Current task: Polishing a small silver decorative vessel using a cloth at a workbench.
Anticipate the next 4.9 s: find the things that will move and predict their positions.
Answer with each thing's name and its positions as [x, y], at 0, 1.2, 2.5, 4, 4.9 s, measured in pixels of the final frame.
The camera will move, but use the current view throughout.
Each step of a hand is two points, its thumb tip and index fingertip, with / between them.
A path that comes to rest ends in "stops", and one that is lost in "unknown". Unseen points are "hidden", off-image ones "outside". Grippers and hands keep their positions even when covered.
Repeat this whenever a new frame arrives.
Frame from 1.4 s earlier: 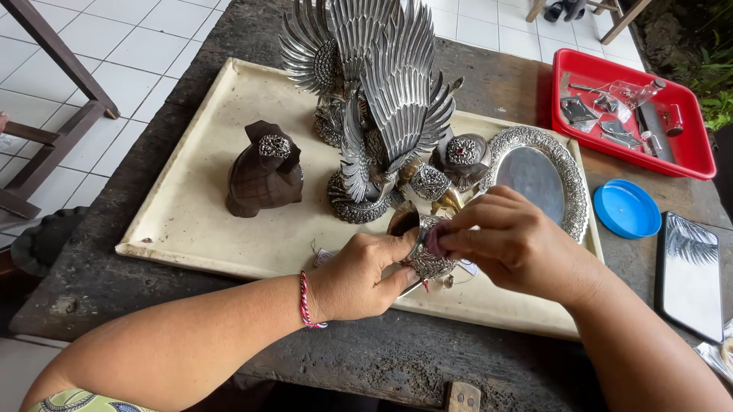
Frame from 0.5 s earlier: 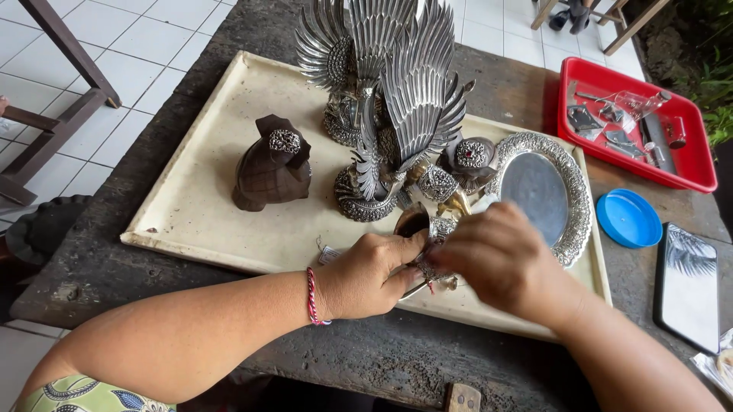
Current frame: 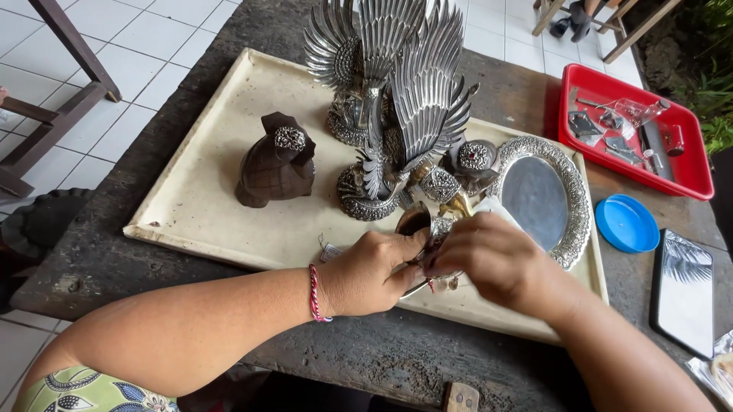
maroon polishing cloth: [432, 262] [447, 238] [451, 232] [440, 243] [447, 233]
left hand: [423, 267]/[435, 250] [418, 268]/[439, 238] [420, 270]/[440, 229] stops
right hand: [450, 260]/[434, 270] [447, 241]/[456, 241] [456, 234]/[452, 238] [443, 265]/[436, 263] [456, 236]/[451, 243]

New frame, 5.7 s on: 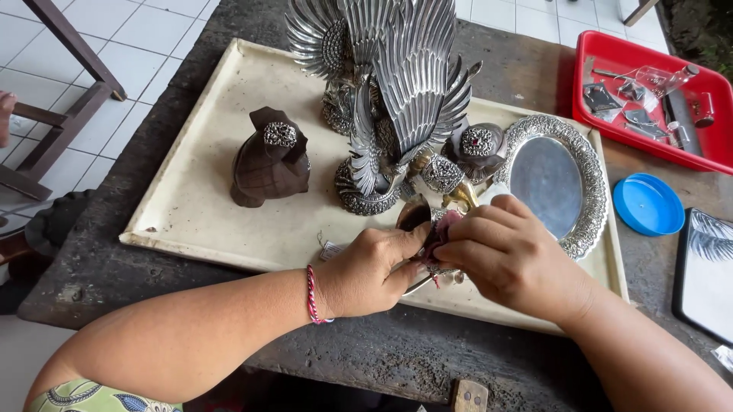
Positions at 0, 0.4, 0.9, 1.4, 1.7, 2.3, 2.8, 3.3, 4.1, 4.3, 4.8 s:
small ornate silver jug: [434, 235] [435, 242] [437, 240] [437, 236] [442, 253] [433, 263] [435, 263] [430, 254] [427, 245] [430, 248] [437, 255]
maroon polishing cloth: [441, 235] [443, 237] [450, 231] [454, 243] [465, 265] [458, 255] [466, 249] [449, 268] [450, 263] [449, 269] [452, 269]
left hand: [423, 265]/[443, 224] [426, 266]/[448, 224] [426, 269]/[448, 231] [428, 262]/[447, 242] [436, 290]/[446, 279] [425, 283]/[439, 271] [430, 277]/[440, 270] [438, 274]/[457, 264] [422, 259]/[428, 255] [423, 262]/[434, 257] [429, 282]/[441, 275]
right hand: [449, 253]/[438, 253] [449, 242]/[449, 251] [449, 237]/[449, 247] [454, 258]/[450, 263] [456, 293]/[448, 285] [456, 248]/[459, 246] [464, 255]/[468, 255] [441, 283]/[438, 289] [444, 276]/[449, 276] [448, 275]/[447, 278] [438, 287]/[444, 292]

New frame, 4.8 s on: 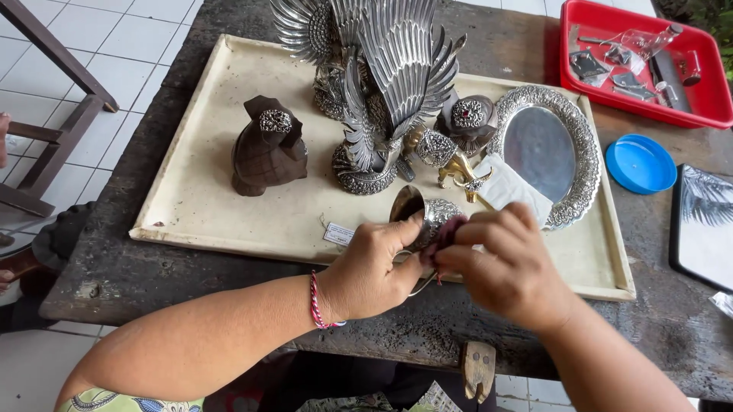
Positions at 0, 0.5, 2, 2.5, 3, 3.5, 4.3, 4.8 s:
small ornate silver jug: [433, 223] [439, 228] [431, 231] [435, 239] [432, 222] [431, 220] [436, 228] [437, 231]
maroon polishing cloth: [448, 233] [463, 219] [430, 244] [440, 214] [453, 211] [458, 212] [458, 222] [475, 211]
left hand: [427, 249]/[438, 242] [424, 250]/[437, 234] [433, 229]/[404, 249] [426, 226]/[419, 258] [418, 228]/[422, 243] [420, 227]/[422, 236] [425, 242]/[422, 251] [426, 247]/[424, 257]
right hand: [435, 252]/[442, 256] [463, 224]/[469, 226] [479, 212]/[464, 212] [445, 233]/[454, 232] [462, 226]/[456, 211] [464, 223]/[460, 219] [461, 221]/[455, 212] [475, 215]/[469, 217]

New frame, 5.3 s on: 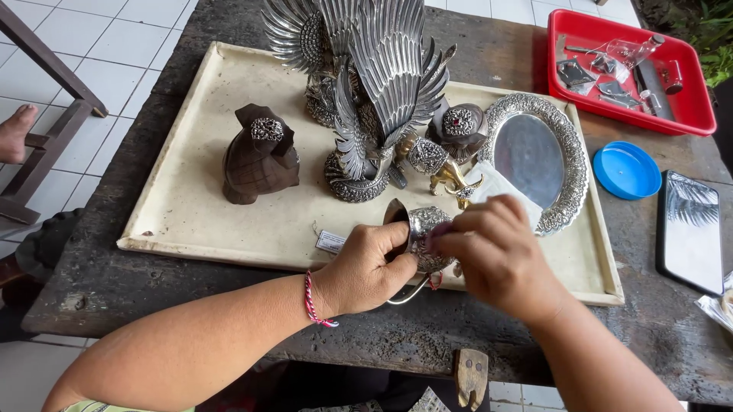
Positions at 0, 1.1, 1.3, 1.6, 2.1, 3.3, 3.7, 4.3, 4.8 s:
small ornate silver jug: [426, 238] [430, 239] [426, 238] [420, 225] [415, 224] [419, 221] [419, 225] [426, 238] [421, 230]
maroon polishing cloth: [439, 237] [459, 217] [440, 236] [434, 239] [457, 212] [416, 249] [428, 242] [445, 229] [428, 244]
left hand: [411, 250]/[411, 260] [416, 254]/[410, 266] [414, 252]/[414, 265] [399, 229]/[403, 245] [402, 224]/[411, 228] [401, 226]/[406, 237] [402, 235]/[406, 247] [411, 242]/[412, 255] [406, 243]/[414, 252]
right hand: [442, 239]/[435, 245] [461, 219]/[457, 226] [446, 237]/[439, 243] [432, 242]/[429, 248] [458, 217]/[454, 221] [411, 254]/[413, 260] [421, 251]/[427, 249] [445, 240]/[452, 235] [422, 264]/[434, 254]

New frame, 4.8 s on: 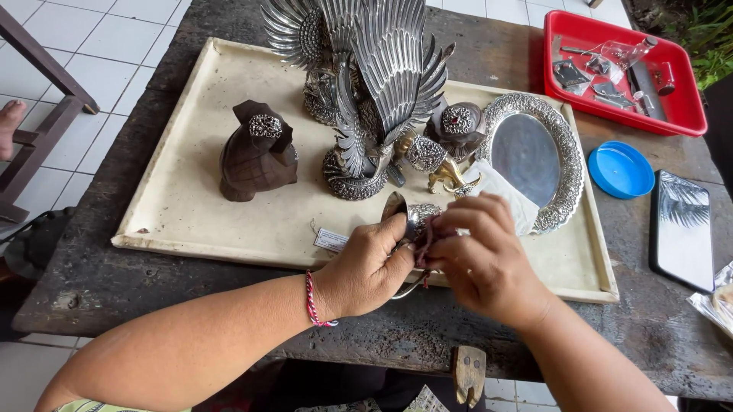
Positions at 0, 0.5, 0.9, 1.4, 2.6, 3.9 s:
small ornate silver jug: [419, 228] [429, 234] [440, 231] [438, 219] [437, 244] [415, 242]
maroon polishing cloth: [427, 241] [454, 220] [468, 199] [469, 204] [462, 220] [427, 250]
left hand: [404, 240]/[412, 249] [413, 243]/[410, 258] [420, 256]/[422, 266] [402, 229]/[428, 229] [429, 260]/[432, 257] [422, 240]/[410, 241]
right hand: [421, 261]/[433, 251] [454, 226]/[465, 222] [476, 203]/[487, 206] [475, 207]/[482, 210] [460, 230]/[469, 230] [434, 273]/[430, 261]

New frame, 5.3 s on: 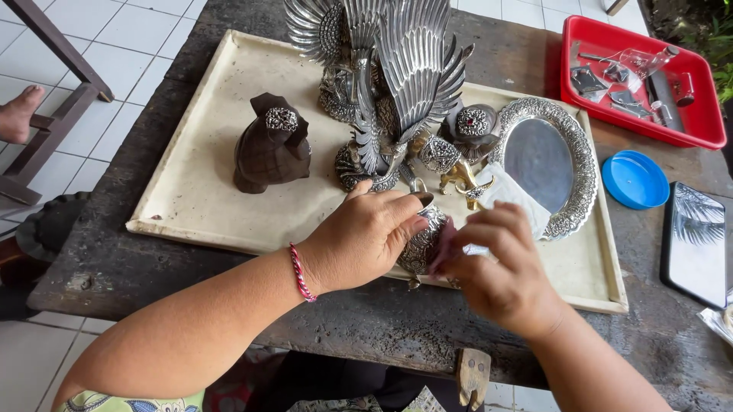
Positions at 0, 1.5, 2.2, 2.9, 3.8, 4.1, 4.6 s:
maroon polishing cloth: [443, 247] [446, 246] [451, 245] [448, 243] [449, 244] [428, 268] [451, 242]
left hand: [426, 222]/[411, 228] [436, 246]/[422, 246] [440, 249]/[425, 246] [429, 234]/[418, 237] [426, 225]/[407, 231] stops
right hand: [435, 265]/[445, 264] [441, 265]/[445, 256] [447, 262]/[455, 257] [446, 263]/[453, 255] [456, 254]/[456, 258] [427, 286]/[435, 271] [460, 249]/[460, 255]

